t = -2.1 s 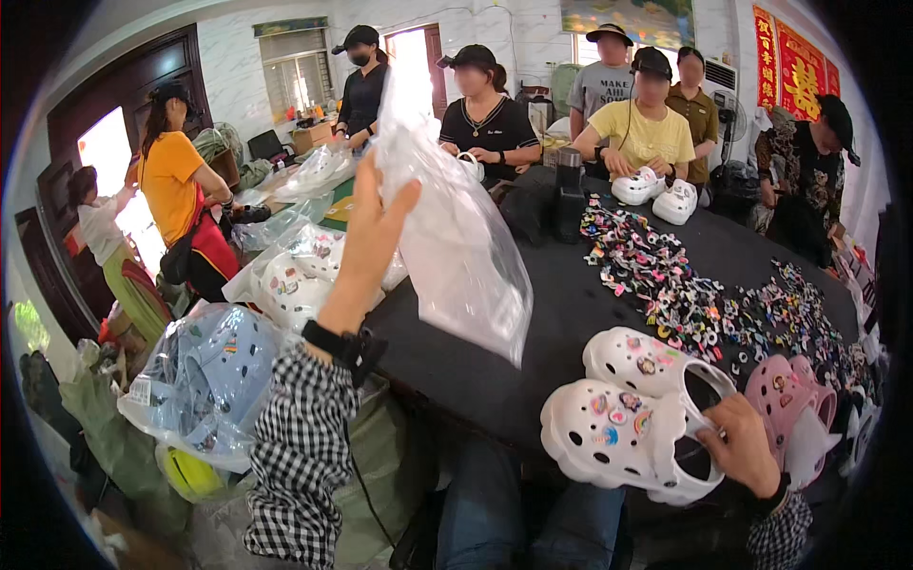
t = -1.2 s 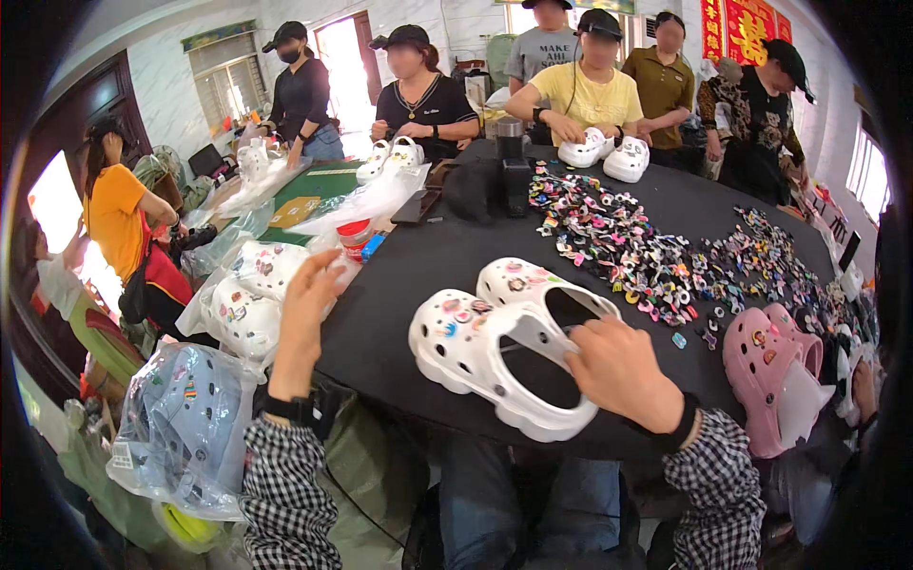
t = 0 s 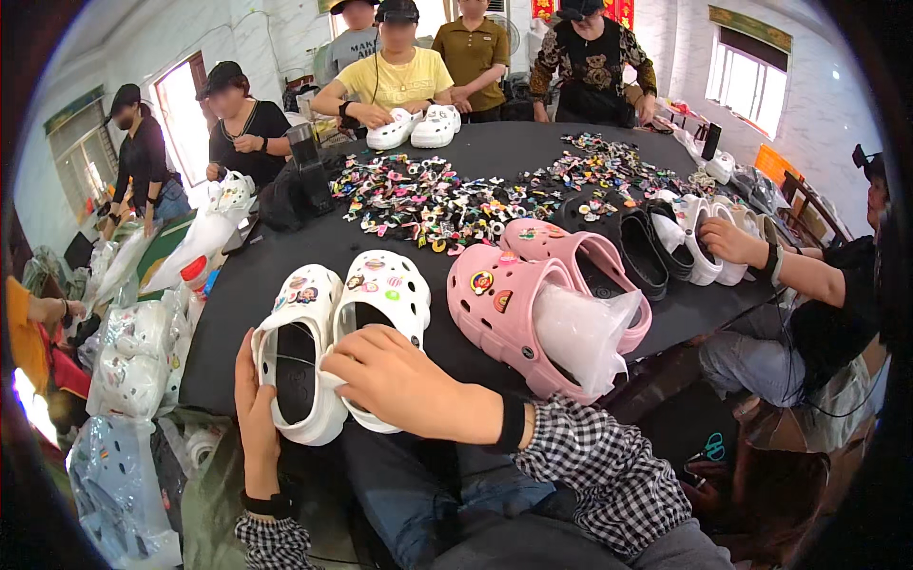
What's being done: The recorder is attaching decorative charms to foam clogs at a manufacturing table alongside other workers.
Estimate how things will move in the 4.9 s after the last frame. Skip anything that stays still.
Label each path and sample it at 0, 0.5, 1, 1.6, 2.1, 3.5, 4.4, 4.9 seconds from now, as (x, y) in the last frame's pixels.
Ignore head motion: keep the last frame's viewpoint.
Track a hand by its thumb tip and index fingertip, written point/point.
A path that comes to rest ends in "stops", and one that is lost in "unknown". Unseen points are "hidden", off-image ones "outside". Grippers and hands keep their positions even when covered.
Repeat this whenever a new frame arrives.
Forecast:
pair of pink clogs: (545, 304) (545, 304) (520, 299) (552, 303) (308, 227) (153, 284) stops
pair of black clogs: (649, 245) (649, 245) (649, 245) (649, 245) hidden (620, 256) (456, 188) (130, 259)
left hand: (272, 390)/(252, 333) (421, 457)/(437, 426) (368, 429)/(360, 397) (400, 425)/(393, 387) (277, 361)/(271, 345) (252, 363)/(253, 353) (292, 345)/(287, 340) (291, 352)/(282, 346)
right hand: (348, 401)/(333, 376) (657, 262)/(650, 248) (589, 293)/(612, 264) (571, 294)/(583, 292) (249, 236)/(256, 228) (650, 256)/(669, 242) (449, 171)/(441, 131) (128, 212)/(134, 205)

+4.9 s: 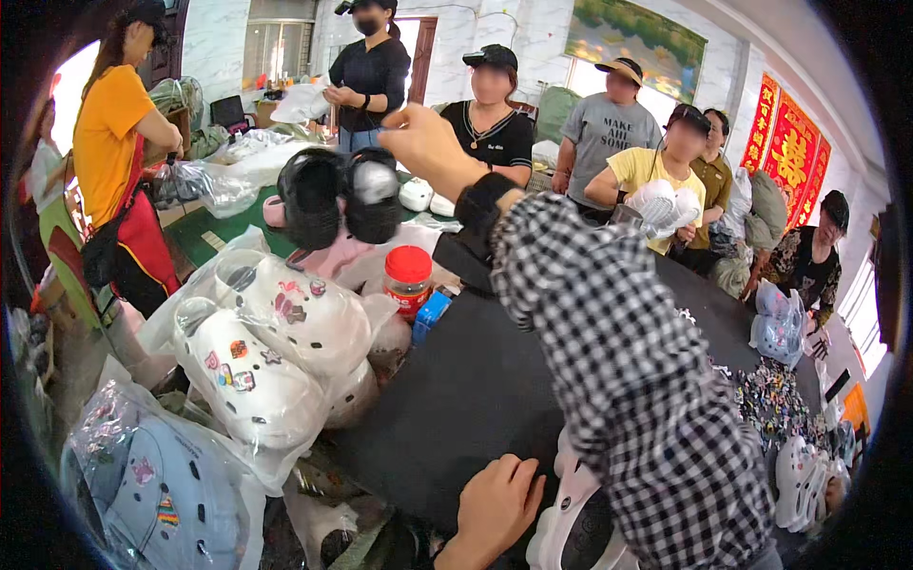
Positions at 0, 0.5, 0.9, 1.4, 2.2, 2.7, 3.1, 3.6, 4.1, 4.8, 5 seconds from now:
pair of black clogs: (340, 195) (472, 216) stops
pair of white clogs: (799, 482) (799, 482) (799, 482) (761, 482) (764, 390) (354, 177) (320, 237) stops
pair of beige clogs: (803, 489) (803, 489) (803, 489) (803, 489) (803, 489) (803, 489) (803, 489) (803, 489) (792, 490) (780, 402) (649, 328)
left hand: (542, 478)/(535, 466) (515, 472)/(516, 458) (632, 460)/(633, 449) (628, 455)/(628, 444) (529, 468)/(527, 458) (536, 478)/(532, 467) (525, 472)/(523, 462) (623, 454)/(616, 461) (606, 445)/(601, 451) (525, 466)/(523, 458) (524, 471)/(522, 459)
right hand: (387, 138)/(394, 134) (827, 332)/(816, 326) (825, 490)/(823, 488) (776, 496)/(782, 501) (769, 361)/(763, 332) (400, 126)/(425, 126) (800, 407)/(794, 388) unknown

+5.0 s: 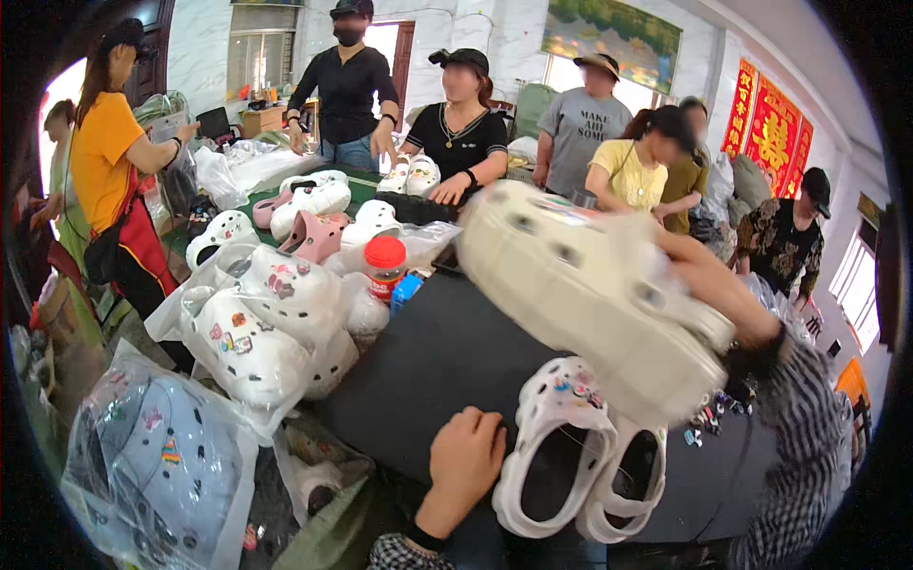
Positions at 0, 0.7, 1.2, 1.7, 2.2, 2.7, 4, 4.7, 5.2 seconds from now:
white clog with green charm: (625, 477) (625, 477) (625, 477) (627, 445) (618, 446) (618, 457) (626, 448) (626, 448) (612, 447)
pair of beige clogs: (592, 296) (359, 253) stops
left hand: (486, 436)/(483, 424) (485, 435)/(481, 424) (508, 443)/(495, 415) (534, 470)/(513, 422) (523, 464)/(507, 419) (529, 491)/(516, 457) (568, 532)/(576, 508) (657, 477)/(637, 445) (626, 415)/(619, 410)
right hand: (633, 280)/(611, 261) (681, 366)/(664, 340) (630, 550)/(650, 491) (622, 533)/(638, 497) (611, 541)/(622, 505) (636, 508)/(637, 482) (638, 532)/(644, 491) (733, 398)/(728, 388) (686, 431)/(681, 425)

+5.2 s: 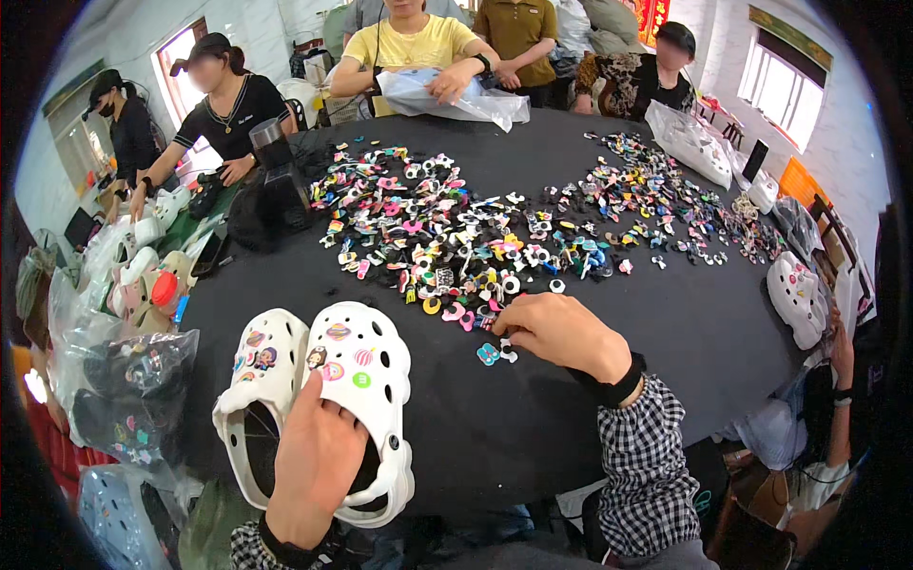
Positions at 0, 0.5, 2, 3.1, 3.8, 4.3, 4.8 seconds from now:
white clog with green charm: (359, 403) (359, 402) (365, 416) (369, 419) (370, 421) (390, 424) (386, 436)
small purple shoe charm: (492, 326) (497, 323) (391, 397) (339, 402) (339, 405) (359, 421) (367, 429)
left hand: (317, 377)/(343, 358) (307, 385)/(333, 364) (328, 441)/(347, 404) (346, 448)/(365, 414) (354, 451)/(367, 422) (371, 464)/(382, 424) (390, 472)/(403, 447)
right hand: (511, 339)/(502, 332) (516, 326)/(502, 319) (407, 398)/(390, 382) (348, 403)/(343, 394) (346, 405)/(347, 397) (369, 410)/(303, 322) (378, 424)/(318, 354)

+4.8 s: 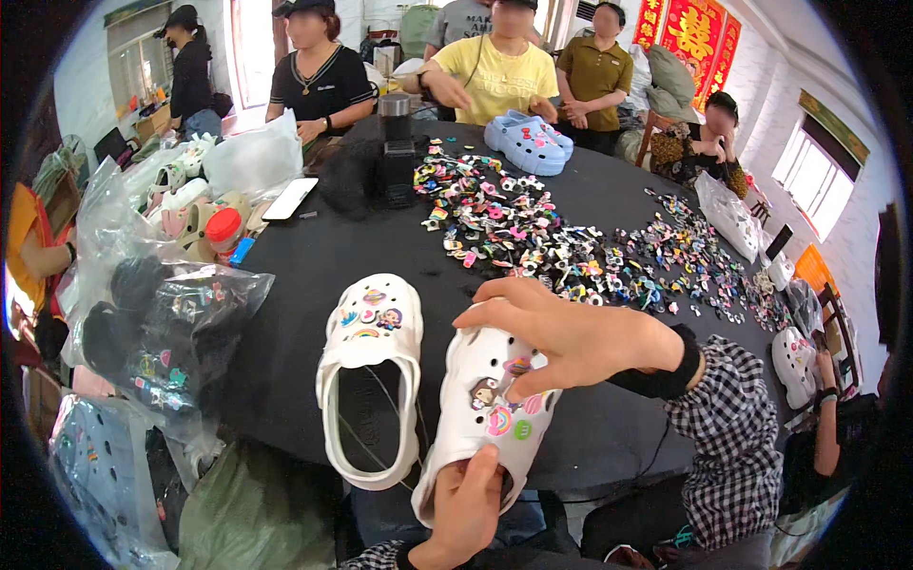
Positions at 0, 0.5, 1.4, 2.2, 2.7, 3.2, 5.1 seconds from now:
small purple shoe charm: (509, 398) (503, 406) (504, 413) (490, 408) (508, 414) (497, 403) (493, 348)
left hand: (493, 447)/(498, 426) (512, 453)/(514, 426) (501, 461)/(493, 429) (503, 453)/(509, 429) (511, 462)/(501, 427) (498, 460)/(496, 432) (396, 404)/(368, 356)
right hand: (517, 394)/(473, 321) (513, 400)/(468, 336) (508, 396)/(454, 312) (500, 393)/(463, 328) (512, 402)/(470, 314) (517, 366)/(491, 302) (526, 322)/(509, 305)

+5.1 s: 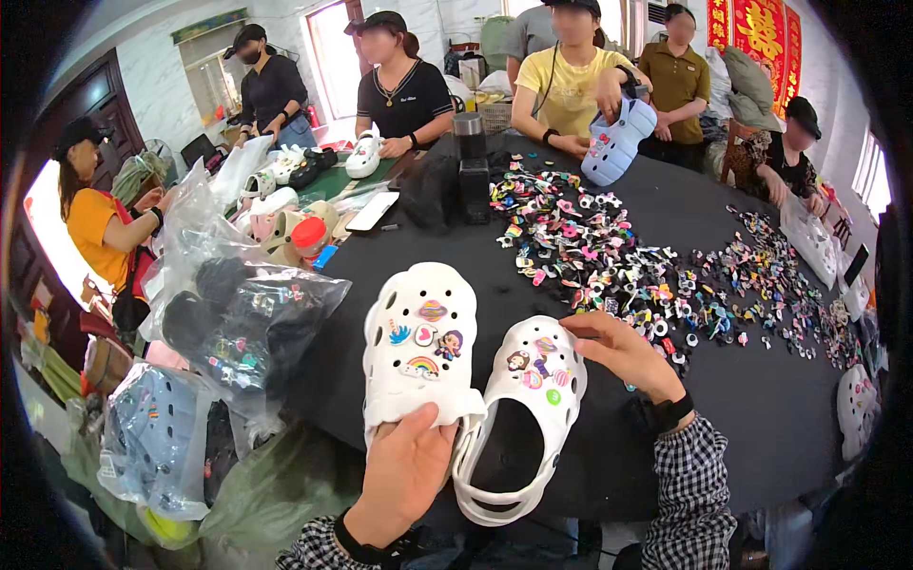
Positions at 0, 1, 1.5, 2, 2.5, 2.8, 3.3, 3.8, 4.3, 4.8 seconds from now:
white clog with rainbow charm: (421, 370) (432, 374) (439, 373) (432, 388) (451, 384) (438, 390) (436, 388) (439, 392) (419, 371) (417, 350)
white clog with green charm: (524, 413) (519, 412) (525, 414) (508, 415) (514, 408) (516, 405) (514, 404) (513, 401) (492, 383) (496, 347)
small purple shoe charm: (542, 366) (536, 370) (543, 367) (530, 368) (535, 371) (529, 366) (526, 364) (525, 352) (513, 323) (500, 300)
left hand: (431, 407)/(416, 362) (407, 366)/(438, 356) (394, 419)/(423, 385) (362, 436)/(359, 399) (416, 450)/(404, 392) (406, 452)/(395, 398) (403, 440)/(392, 396) (409, 441)/(399, 401) (394, 432)/(384, 378) (391, 422)/(381, 364)
right hand: (577, 343)/(564, 325) (571, 348)/(559, 326) (576, 351)/(565, 326) (496, 519)/(482, 453) (465, 514)/(451, 468) (461, 507)/(445, 470) (457, 513)/(450, 478) (472, 500)/(452, 476) (460, 456)/(443, 432) (455, 437)/(438, 419)

